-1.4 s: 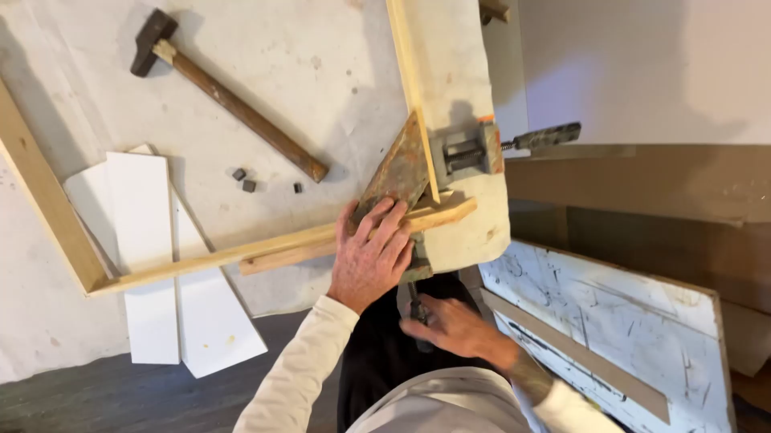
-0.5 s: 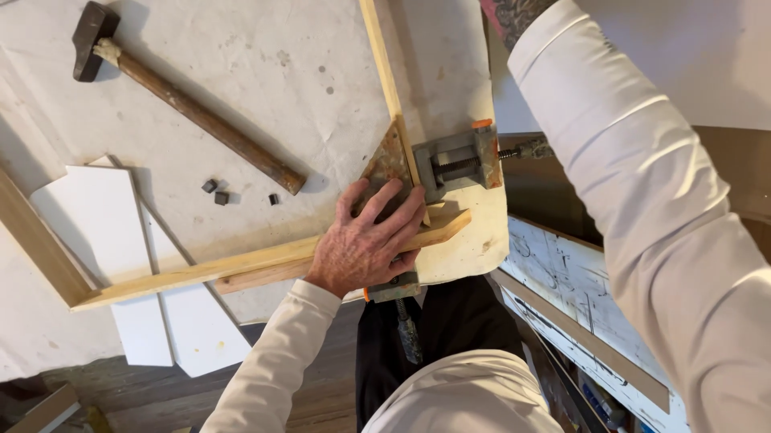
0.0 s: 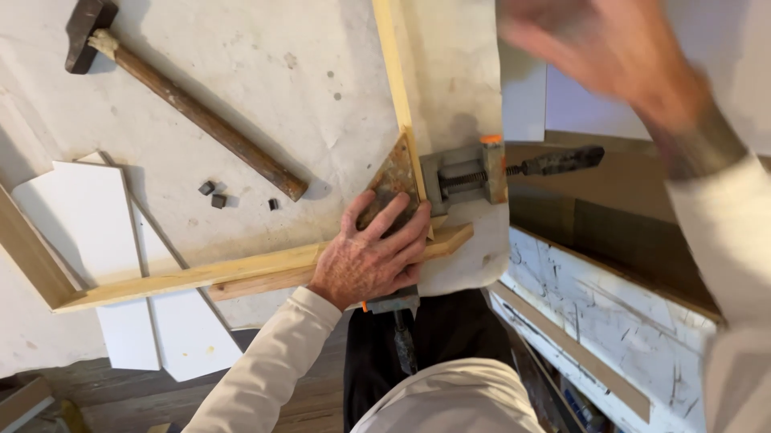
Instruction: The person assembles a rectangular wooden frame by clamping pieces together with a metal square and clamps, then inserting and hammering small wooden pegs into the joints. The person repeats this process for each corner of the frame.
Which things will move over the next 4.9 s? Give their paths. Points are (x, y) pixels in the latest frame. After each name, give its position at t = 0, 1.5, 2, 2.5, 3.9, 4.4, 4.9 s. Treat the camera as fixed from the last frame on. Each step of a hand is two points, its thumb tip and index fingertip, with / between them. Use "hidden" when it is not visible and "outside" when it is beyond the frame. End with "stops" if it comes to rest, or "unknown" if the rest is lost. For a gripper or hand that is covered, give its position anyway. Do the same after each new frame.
left hand: (420, 256)/(426, 226) (415, 244)/(419, 225) (416, 246)/(415, 233) (421, 252)/(427, 228) (409, 268)/(407, 247) (416, 255)/(417, 233) (412, 255)/(416, 230)

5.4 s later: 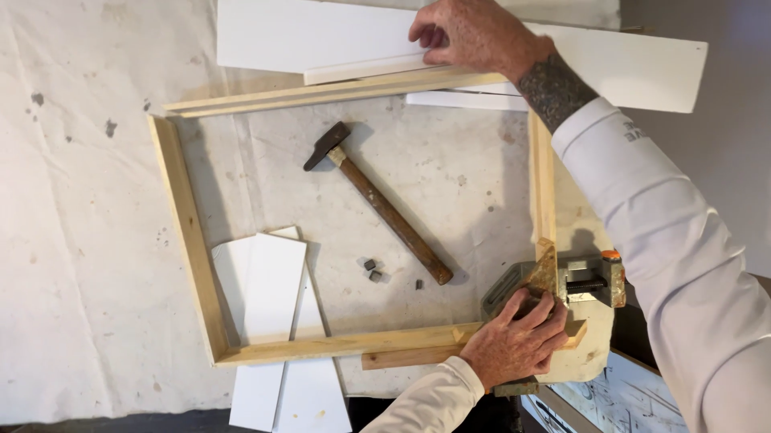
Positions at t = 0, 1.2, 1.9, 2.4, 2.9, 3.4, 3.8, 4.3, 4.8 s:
thin white strip: (379, 66) (348, 78) (384, 81) (403, 83) (417, 91) (451, 125) stops
left hand: (553, 347)/(557, 324) (417, 105)/(426, 66) (374, 94)/(397, 56) (376, 94)/(392, 64) (408, 104)/(426, 50) (578, 345)/(566, 298) outside outside (518, 390)/(527, 378)
right hand: (423, 60)/(419, 44) (452, 80)/(450, 71) (464, 81)/(458, 70) (461, 77)/(458, 71) (475, 85)/(458, 60) outside outside outside outside

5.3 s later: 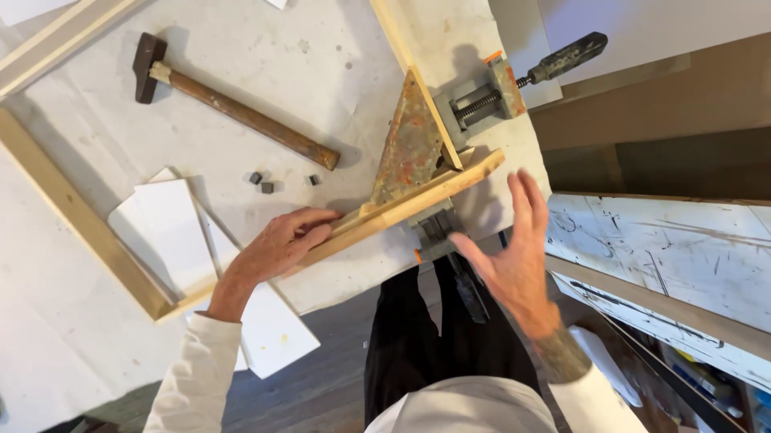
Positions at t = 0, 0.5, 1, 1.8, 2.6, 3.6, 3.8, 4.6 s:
rectangular wooden frame: (229, 114) (240, 109) (236, 106) (249, 112) (233, 108) (259, 106) (264, 104) (277, 102)
wooden strip with an angled end: (392, 216) (394, 218) (389, 226) (389, 225) (392, 223) (379, 228) (379, 228) (365, 233)
gray screw clamp with black handle: (441, 244) (441, 244) (438, 262) (441, 257) (445, 255) (439, 239) stops
left hand: (332, 224)/(340, 214) (333, 226)/(342, 212) (325, 237)/(338, 221) stops
right hand: (451, 236)/(513, 173) (428, 219)/(492, 155) (477, 294)/(465, 321) (436, 297)/(467, 317) (480, 294)/(455, 312) (416, 221)/(461, 183) (419, 218)/(459, 183) (426, 218)/(445, 185)

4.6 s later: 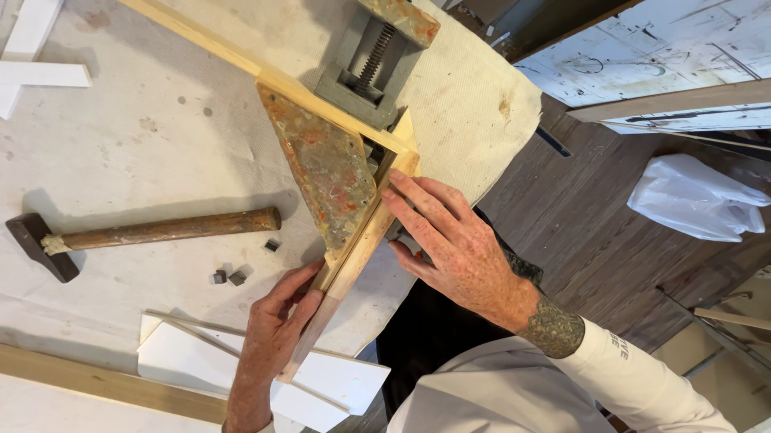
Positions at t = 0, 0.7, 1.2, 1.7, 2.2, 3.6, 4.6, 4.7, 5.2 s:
rectangular wooden frame: (163, 210) (154, 205) (172, 183) (174, 187) (167, 192) (148, 209) (162, 194) stops
wooden strip with an angled end: (353, 265) (368, 231) (342, 267) (342, 270) (340, 271) (348, 268) (358, 235) (360, 229) (353, 232)
gray screw clamp with black handle: (422, 253) (422, 253) (422, 253) (422, 253) (425, 236) (438, 229) (435, 229) stops
left hand: (317, 295)/(320, 264) (353, 248)/(368, 213) (386, 216)/(398, 154) (386, 218)/(401, 151) (385, 219)/(398, 152) (392, 212)/(388, 141) (401, 184)/(380, 125) (401, 153)/(389, 120) (401, 133)/(401, 128)
right hand: (393, 235)/(386, 195) (390, 231)/(382, 188) (391, 229)/(385, 189) (448, 268)/(454, 223) (506, 254)/(495, 273) (459, 257)/(501, 267) (462, 264)/(478, 269) (464, 261)/(483, 268) (467, 258)/(478, 270)

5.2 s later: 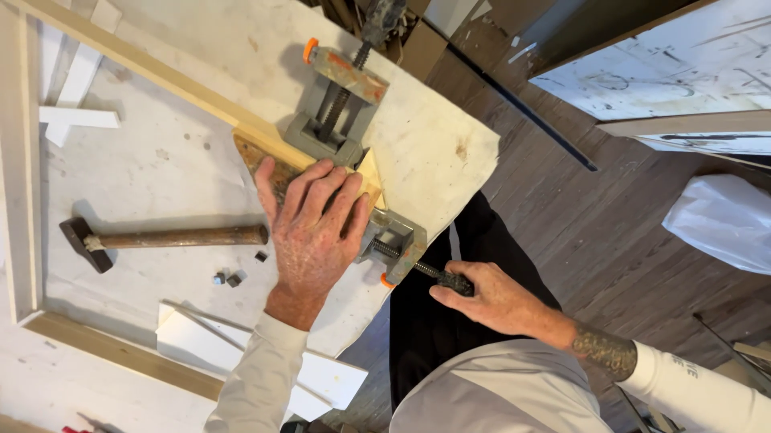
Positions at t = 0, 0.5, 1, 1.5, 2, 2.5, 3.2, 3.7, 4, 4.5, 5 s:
rectangular wooden frame: (175, 210) (178, 210) (173, 211) (174, 213) (173, 214) (140, 298) stops
wooden strip with an angled end: (337, 253) (333, 274) (335, 283) (326, 284) (322, 283) (330, 286) stops
gray screw clamp with black handle: (348, 76) (348, 76) (348, 76) (348, 76) (348, 76) (348, 76) (348, 76) (348, 76) (399, 52) (410, 25) (362, 66)
gray screw clamp with black handle: (406, 259) (409, 259) (409, 261) (404, 261) (399, 262) (399, 262) (399, 262) (399, 262) (431, 259) (440, 244) (439, 237)
left hand: (359, 184)/(358, 181) (355, 176)/(353, 184) (359, 179)/(352, 177) (361, 184)/(353, 179) (347, 197)/(337, 150) (306, 222)/(308, 152) outside/(152, 341) outside (475, 300)/(485, 254) (489, 252)/(497, 296) (478, 253)/(491, 273)
right hand: (431, 288)/(447, 297) (428, 286)/(444, 274) (426, 296)/(471, 310) (419, 297)/(449, 297) (368, 242)/(364, 168) (343, 209)/(362, 155) outside/(294, 408) outside (458, 34)/outside (447, 13)/outside (367, 176)/(412, 147)

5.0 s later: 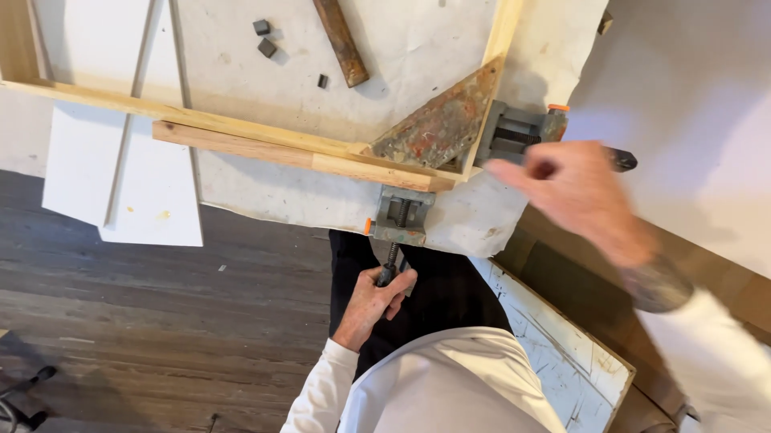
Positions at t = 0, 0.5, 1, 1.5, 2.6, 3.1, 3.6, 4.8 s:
gray screw clamp with black handle: (398, 233) (388, 220) stops
small dark metal fastener: (323, 81) (323, 81) (314, 73) (266, 134) (200, 176) (358, 153) (326, 147) (128, 246)
small dark metal fastener: hidden hidden hidden hidden (217, 183) (300, 66) (278, 63) (278, 63)
left hand: (416, 272)/(401, 289) (357, 255)/(348, 238) (310, 65)/(314, 57) (276, 146)/(293, 125) (211, 193)/(230, 180) (283, 86)/(296, 82) (246, 105)/(253, 79) outside
right hand: (488, 171)/(525, 198) (518, 232)/(504, 205) (451, 266)/(442, 288) (279, 143)/(274, 105) (202, 185)/(205, 166) (366, 160)/(362, 175) (345, 158)/(337, 171) (150, 241)/(143, 243)

